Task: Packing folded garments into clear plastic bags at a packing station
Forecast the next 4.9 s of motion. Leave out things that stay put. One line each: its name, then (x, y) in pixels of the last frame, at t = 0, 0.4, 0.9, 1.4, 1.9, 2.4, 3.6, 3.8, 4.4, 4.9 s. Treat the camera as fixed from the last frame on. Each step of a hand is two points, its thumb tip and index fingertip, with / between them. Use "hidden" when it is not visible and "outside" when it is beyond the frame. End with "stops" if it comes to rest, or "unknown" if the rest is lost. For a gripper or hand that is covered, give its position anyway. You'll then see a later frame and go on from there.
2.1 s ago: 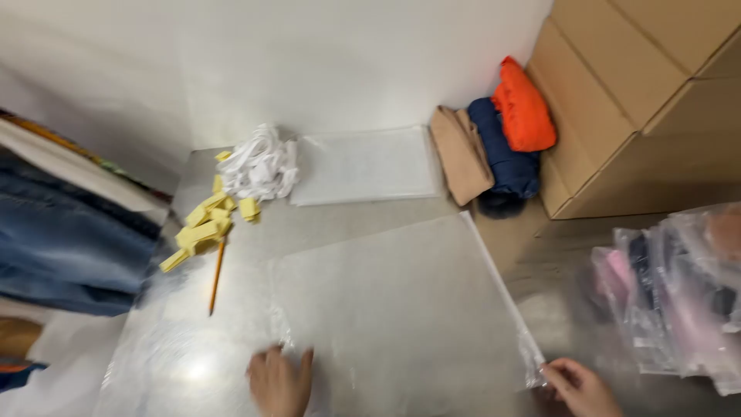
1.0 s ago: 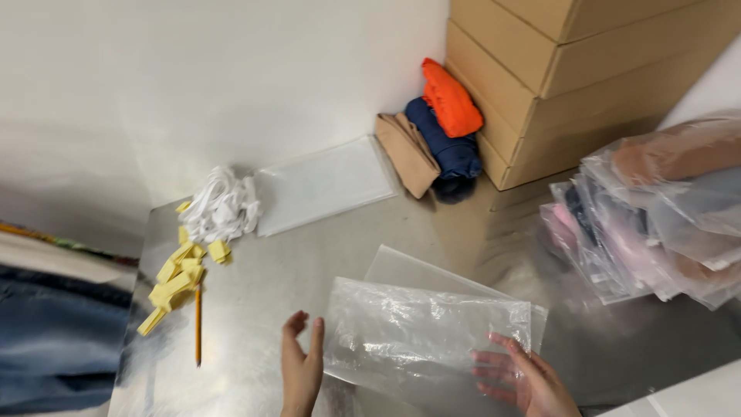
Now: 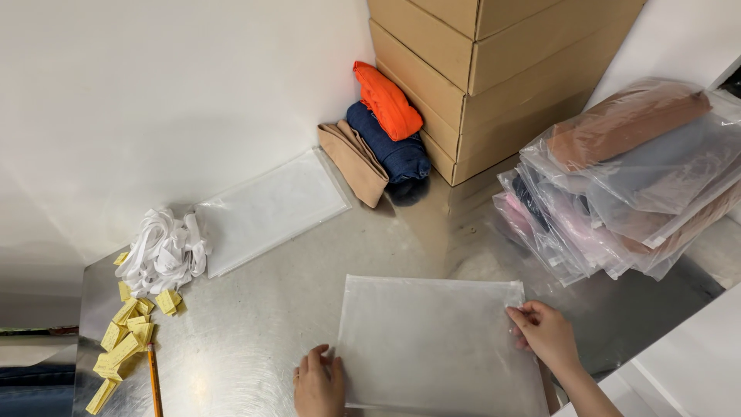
clear plastic zip bag: (438, 345) (428, 347) (430, 346) (437, 343) (307, 243) (269, 201) (266, 215) stops
clear plastic zip bag: (643, 151) (643, 151) (643, 151) (643, 151) (643, 151) (643, 151) (643, 151) (643, 151) (647, 109) (415, 224)
folded caramel-brown garment: (628, 127) (628, 127) (628, 127) (628, 127) (628, 127) (628, 127) (628, 127) (628, 127) (534, 187) (418, 261)
left hand: (336, 359)/(326, 346) (441, 381)/(419, 340) (389, 373)/(366, 339) (347, 330)/(345, 349) (226, 281)/(234, 285) (209, 238)/(203, 234) (463, 276)/(467, 278) (529, 245)/(525, 268) (615, 97)/(603, 104) (318, 216)/(350, 218)
right hand: (509, 310)/(512, 317) (495, 316)/(524, 284) (491, 371)/(503, 331) (520, 329)/(523, 339) (380, 198)/(385, 199) (321, 162)/(324, 160) (628, 282)/(616, 274) (698, 283)/(677, 280) (714, 218)/(664, 238) (497, 272)/(473, 292)

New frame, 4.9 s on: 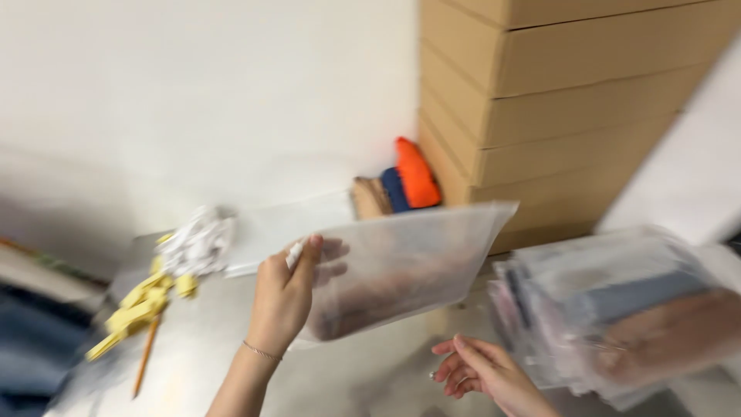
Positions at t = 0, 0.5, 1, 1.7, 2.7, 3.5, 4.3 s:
clear plastic zip bag: (394, 272) (333, 367) (353, 379) (324, 411) (325, 395) (321, 399) outside
folded caramel-brown garment: (382, 299) (289, 379) (309, 377) outside (263, 399) stops
left hand: (316, 238)/(341, 248) (316, 405)/(278, 312) (369, 384)/(368, 408) outside outside (414, 346)/(398, 355) outside
right hand: (458, 341)/(435, 354) (372, 343)/(333, 370) (378, 376)/(369, 402) (433, 392)/(426, 399) outside outside (407, 394)/(404, 390)

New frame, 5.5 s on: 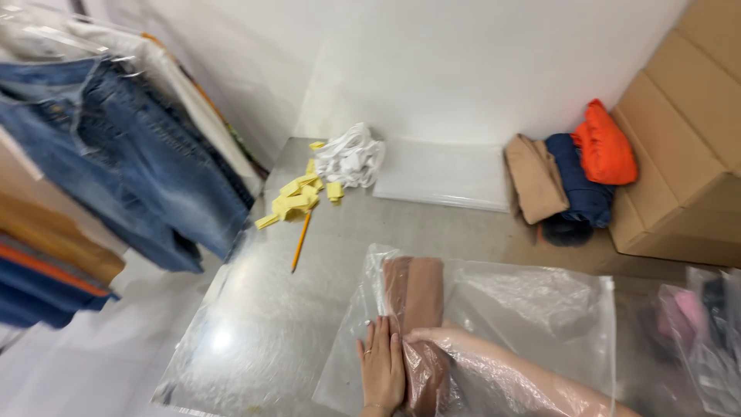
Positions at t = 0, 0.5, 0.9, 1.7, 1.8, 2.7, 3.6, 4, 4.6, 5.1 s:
clear plastic zip bag: (475, 342) (472, 345) (476, 331) (503, 223) (495, 241) (466, 306) (486, 346) (487, 327) (489, 297) (482, 298)
folded caramel-brown garment: (417, 330) (675, 415) outside (575, 197) (583, 174) (577, 161) stops
left hand: (394, 337)/(387, 317) (419, 353)/(394, 320) (471, 344)/(445, 303) (582, 185)/(577, 187) (591, 153)/(568, 151) (524, 300)/(523, 265) (414, 382)/(405, 343) (451, 304)/(438, 275) (406, 269)/(390, 246) (534, 262)/(528, 246)
right hand: (404, 339)/(406, 332) outside/(658, 409) outside (588, 212)/(589, 202) (589, 206)/(598, 192) (577, 365)/(593, 363) (559, 412)/(572, 382) (515, 320)/(524, 294) (552, 289)/(559, 267) (586, 302)/(594, 306)

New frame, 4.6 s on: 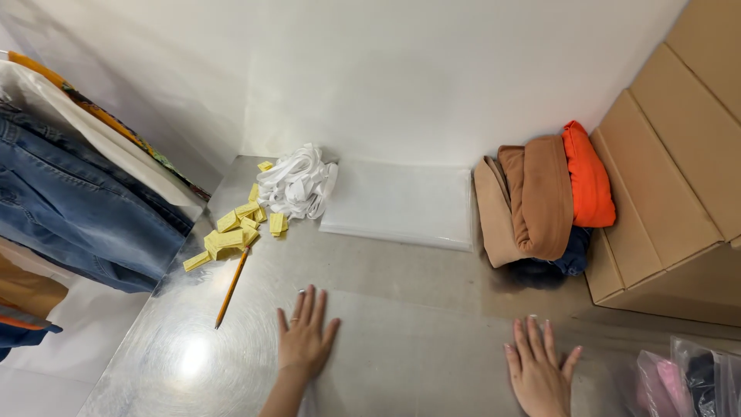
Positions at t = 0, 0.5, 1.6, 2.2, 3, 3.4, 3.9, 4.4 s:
clear plastic zip bag: (428, 359) (421, 359) (414, 384) (412, 415) outside outside outside outside
left hand: (340, 320)/(326, 291) (483, 316)/(479, 295) (499, 257)/(498, 265) outside outside outside (436, 332)/(438, 351) (436, 395)/(421, 359)
right hand: (505, 346)/(516, 317) (542, 363)/(552, 367) outside outside outside outside outside outside

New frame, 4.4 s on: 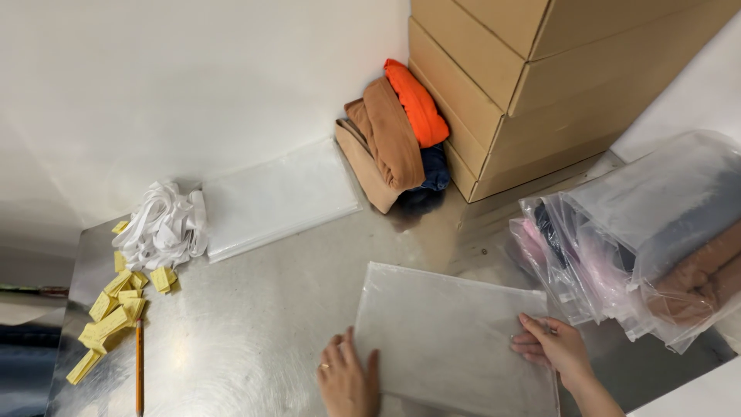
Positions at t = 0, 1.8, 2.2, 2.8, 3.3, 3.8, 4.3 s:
clear plastic zip bag: (457, 342) (416, 304) (281, 194) (284, 199) (277, 198) stops
left hand: (379, 353)/(353, 331) (322, 318)/(317, 319) (204, 223)/(201, 232) (232, 217)/(214, 213) (332, 225)/(338, 225) (477, 289)/(477, 286) (615, 279)/(580, 295)

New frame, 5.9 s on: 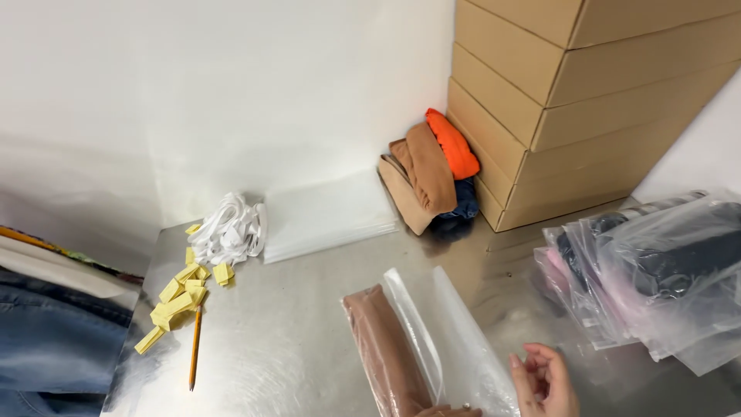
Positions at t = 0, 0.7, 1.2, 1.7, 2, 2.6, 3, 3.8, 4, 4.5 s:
clear plastic zip bag: hidden (444, 350) (411, 361) (397, 365) (392, 353) (401, 368) (396, 362) (407, 347) (403, 348) (401, 354)
rolled reddish-brown garment: hidden (376, 346) (307, 363) (326, 346) stops
right hand: (510, 361)/(517, 354) (506, 352)/(505, 354) (509, 354)/(510, 366) outside outside outside outside outside outside (512, 349)/(505, 348)

